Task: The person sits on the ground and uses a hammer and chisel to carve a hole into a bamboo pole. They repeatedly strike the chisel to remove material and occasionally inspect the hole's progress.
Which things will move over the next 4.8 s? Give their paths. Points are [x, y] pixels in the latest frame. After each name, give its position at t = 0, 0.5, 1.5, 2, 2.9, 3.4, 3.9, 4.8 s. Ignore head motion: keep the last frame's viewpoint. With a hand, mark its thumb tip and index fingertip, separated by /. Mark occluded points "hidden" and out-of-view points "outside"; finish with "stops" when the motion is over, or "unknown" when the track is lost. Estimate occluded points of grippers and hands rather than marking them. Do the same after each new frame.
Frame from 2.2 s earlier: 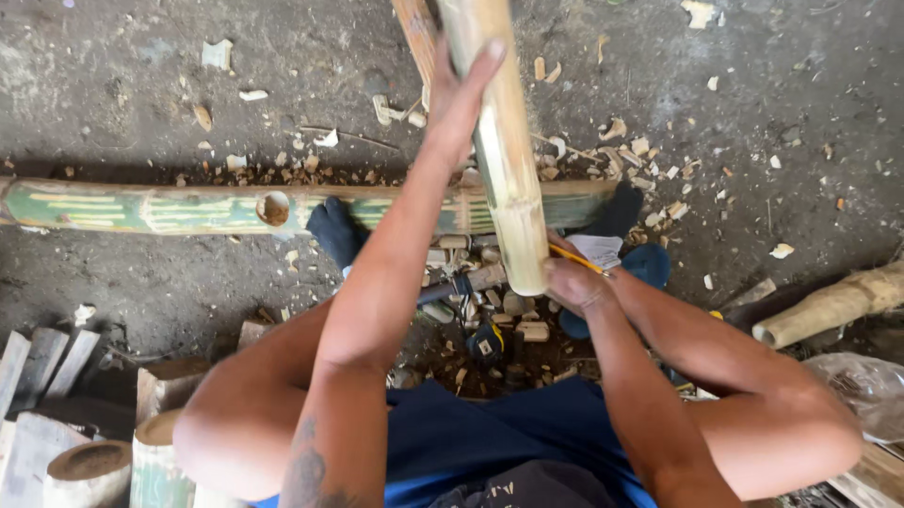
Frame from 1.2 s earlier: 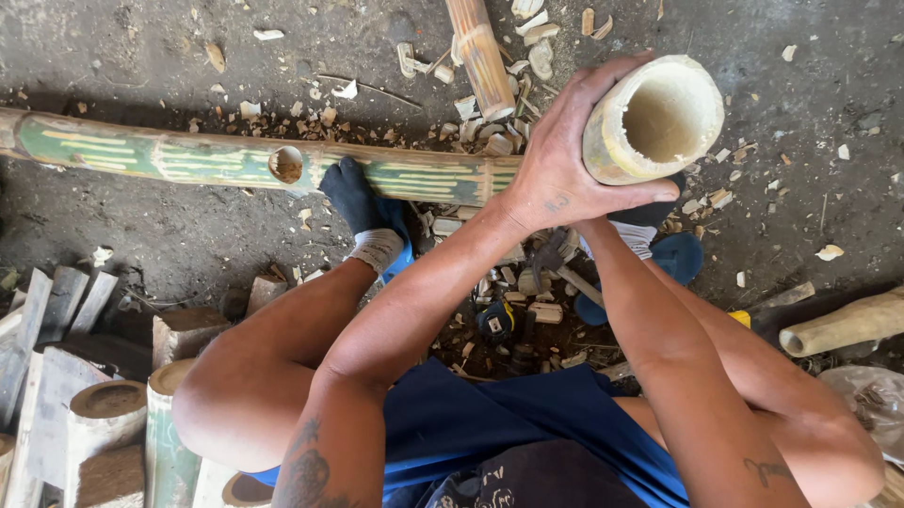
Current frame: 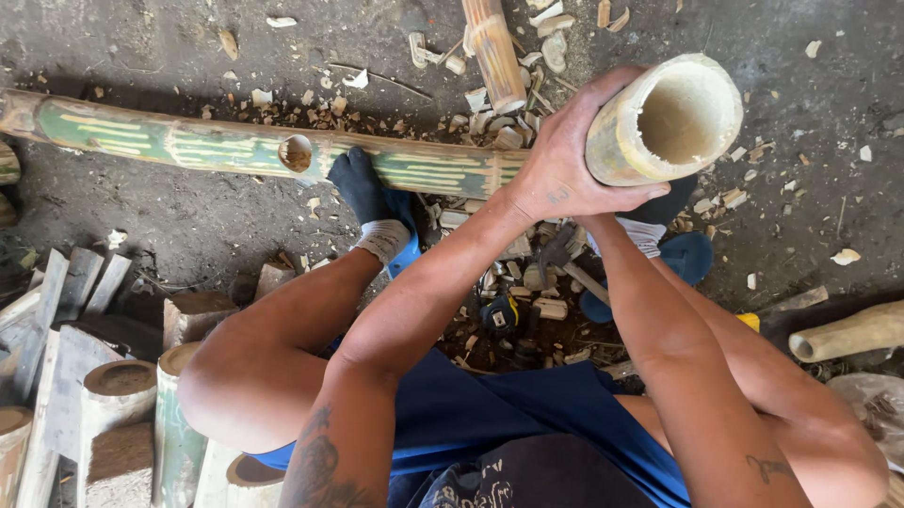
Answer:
short hollow bamboo tube: [643, 138] [624, 134] [631, 159] [631, 160] [635, 92] [644, 38] outside [577, 32]
yellow pencil: hidden [565, 218] hidden hidden hidden [534, 102] [553, 125] [586, 165]
left hand: [659, 191]/[637, 70] [647, 188]/[615, 73] [640, 207]/[629, 93] [639, 212]/[626, 95] [649, 151]/[620, 25] [658, 109]/outside [655, 54]/outside [602, 51]/outside
right hand: [542, 189]/[559, 148] [557, 187]/[561, 165] [511, 205]/[521, 185] [558, 198]/[573, 172] [586, 162]/[593, 140] [595, 79]/[601, 57] [561, 99]/[559, 82] [579, 155]/[576, 168]

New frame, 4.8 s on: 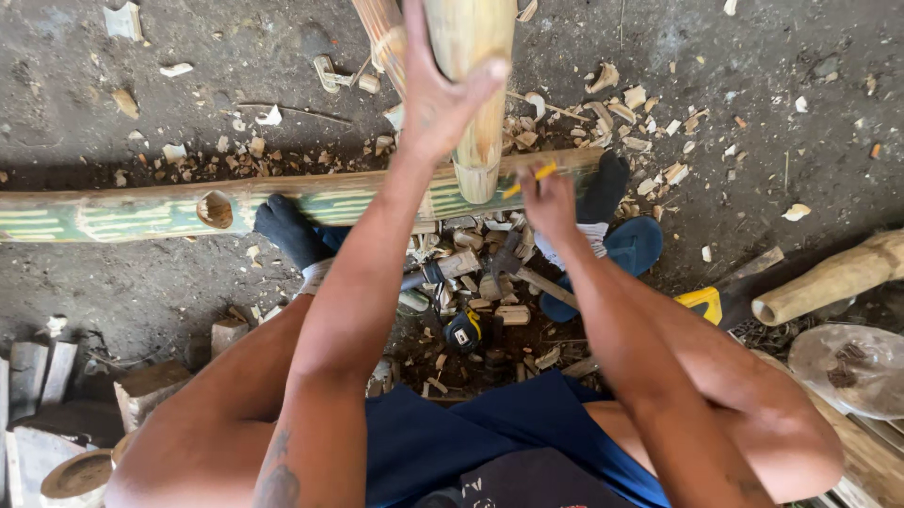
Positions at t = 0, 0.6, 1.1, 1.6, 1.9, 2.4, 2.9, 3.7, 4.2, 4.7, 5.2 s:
short hollow bamboo tube: [477, 71] [485, 53] [481, 75] stops
yellow pencil: [531, 179] [488, 303] stops
wooden-handled claw hammer: [545, 285] [587, 300] [555, 284] [556, 276] [548, 262] [542, 257] [540, 259] [422, 267] [314, 295] [265, 300] [174, 330]
wooden-handled chisel: [444, 270] [444, 270] [414, 285] [429, 289] [455, 242] [406, 173] [424, 168] [402, 211] [389, 211] [388, 198] [383, 196]
left hand: [506, 88]/[443, 12] [502, 109]/[453, 90] [475, 273]/[474, 244] [463, 274]/[472, 251] [468, 250]/[461, 218] [429, 149]/[415, 134] [464, 161]/[463, 149] [453, 177]/[449, 167] [448, 175]/[444, 163] [447, 169]/[445, 155] [446, 175]/[423, 149]
right hand: [519, 174]/[520, 186] [538, 282]/[543, 260] [534, 247]/[544, 239] [545, 221]/[550, 225] [545, 219]/[550, 228] [536, 223]/[541, 233] [538, 224]/[538, 229] [466, 199]/[476, 187] [416, 205]/[407, 180] [385, 202]/[381, 176] [355, 199]/[336, 177]

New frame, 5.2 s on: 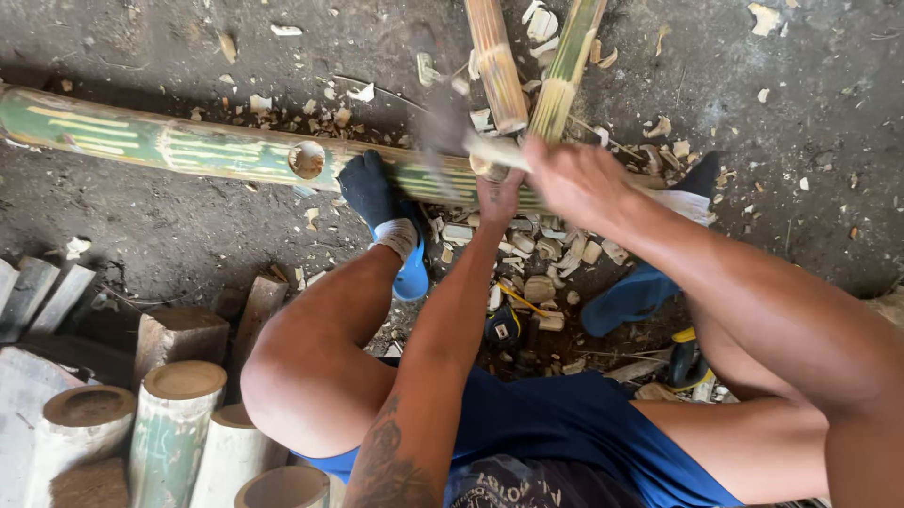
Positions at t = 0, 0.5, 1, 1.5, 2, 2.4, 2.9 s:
wooden-handled claw hammer: [530, 159] [499, 143] [616, 223] [603, 261] [616, 258] [836, 275] [862, 256]
wooden-handled chisel: [492, 167] [485, 166] [490, 166] [548, 108] [582, 111] [626, 148] [644, 184]
left hand: [522, 168]/[501, 143] [523, 166]/[508, 146] [491, 149]/[485, 142] [565, 99]/[543, 84] [610, 116]/[594, 85] [631, 171]/[651, 134] [633, 209]/[651, 172]
right hand: [523, 144]/[509, 123] [520, 137]/[522, 123] [601, 217]/[615, 216] [590, 248]/[592, 256] [612, 238]/[605, 252] [895, 237]/[873, 246] [891, 248]/[853, 247]

